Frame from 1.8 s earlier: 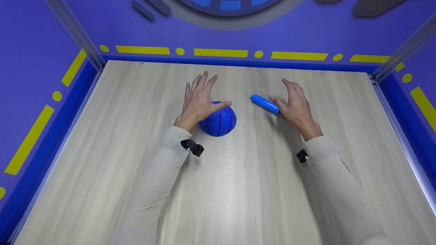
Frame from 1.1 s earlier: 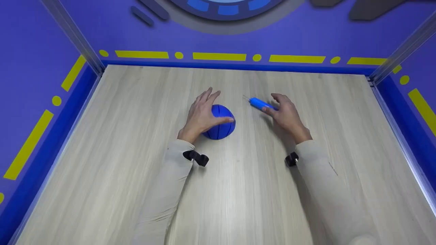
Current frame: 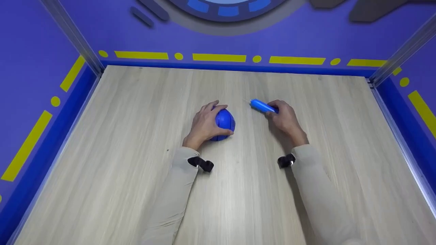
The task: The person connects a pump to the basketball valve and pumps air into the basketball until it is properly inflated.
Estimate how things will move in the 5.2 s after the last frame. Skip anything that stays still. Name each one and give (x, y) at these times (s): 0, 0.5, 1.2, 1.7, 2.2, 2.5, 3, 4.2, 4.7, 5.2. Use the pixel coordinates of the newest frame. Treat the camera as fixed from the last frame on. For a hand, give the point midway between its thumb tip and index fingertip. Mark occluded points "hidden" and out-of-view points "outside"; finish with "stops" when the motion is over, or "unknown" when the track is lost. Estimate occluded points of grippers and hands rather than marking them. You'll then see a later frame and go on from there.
small blue basketball: (219, 125) (221, 125) (222, 125) (219, 123) (217, 119) (216, 120) (216, 121) (210, 119) (212, 119) (214, 120)
blue hand pump with black plunger: (264, 107) (267, 105) (272, 105) (269, 103) (267, 103) (267, 102) (268, 102) (262, 108) (260, 111) (257, 112)
left hand: (232, 121) (232, 122) (230, 122) (228, 118) (225, 114) (222, 115) (225, 111) (218, 109) (219, 108) (222, 109)
right hand: (270, 111) (273, 110) (278, 107) (272, 106) (269, 108) (270, 108) (270, 107) (266, 113) (262, 115) (260, 117)

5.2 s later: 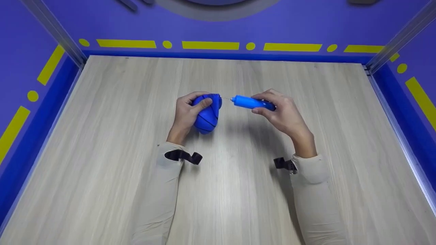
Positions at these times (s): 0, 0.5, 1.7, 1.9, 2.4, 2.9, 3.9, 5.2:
left hand: (214, 100) (217, 102) (220, 103) (220, 103) (221, 104) (222, 105) stops

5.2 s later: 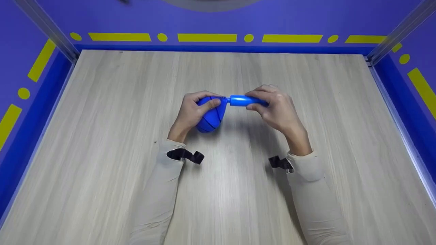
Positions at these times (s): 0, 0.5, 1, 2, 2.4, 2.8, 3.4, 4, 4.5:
small blue basketball: (211, 113) (212, 114) (211, 115) (212, 118) (212, 118) (210, 118) (206, 116) (202, 106) (197, 105)
blue hand pump with black plunger: (248, 101) (250, 101) (249, 101) (247, 103) (247, 103) (247, 102) (242, 99) (238, 93) (237, 90)
left hand: (222, 102) (225, 103) (229, 104) (238, 106) (238, 105) (236, 105) (231, 101) (228, 94) (232, 94)
right hand: (248, 103) (249, 104) (249, 104) (247, 106) (246, 106) (254, 105) (253, 102) (247, 97) (247, 93)

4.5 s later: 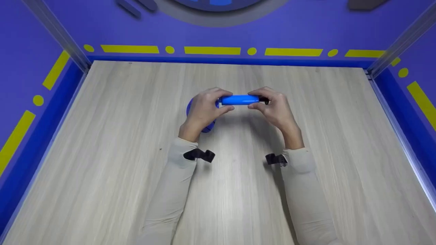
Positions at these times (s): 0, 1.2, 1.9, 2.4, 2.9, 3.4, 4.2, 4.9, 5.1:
blue hand pump with black plunger: (240, 100) (238, 100) (235, 101) (236, 102) (233, 101) stops
left hand: (236, 103) (239, 103) (243, 105) (246, 105) (242, 103) (239, 102) (245, 106) (240, 105) (241, 105)
right hand: (250, 103) (255, 103) (255, 103) (262, 102) (274, 100) (287, 97) (261, 104) (288, 99) (291, 98)

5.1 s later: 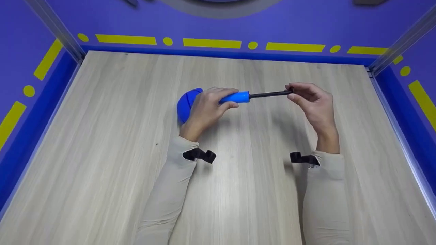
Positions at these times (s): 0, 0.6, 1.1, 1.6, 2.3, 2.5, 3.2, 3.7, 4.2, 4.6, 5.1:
right hand: (292, 94) (265, 101) (263, 102) (291, 94) (265, 100) (259, 101) (292, 93) (270, 101) (257, 103) (283, 96) (278, 96)

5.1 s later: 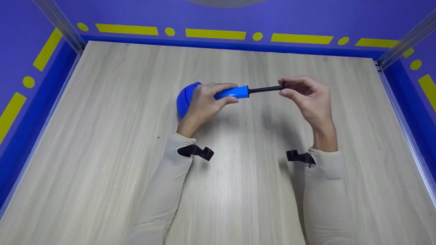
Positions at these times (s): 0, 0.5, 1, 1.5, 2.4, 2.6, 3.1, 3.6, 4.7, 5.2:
right hand: (283, 90) (261, 94) (281, 88) (286, 87) (272, 91) (292, 85) (298, 83) (265, 92) (293, 85) (262, 95)

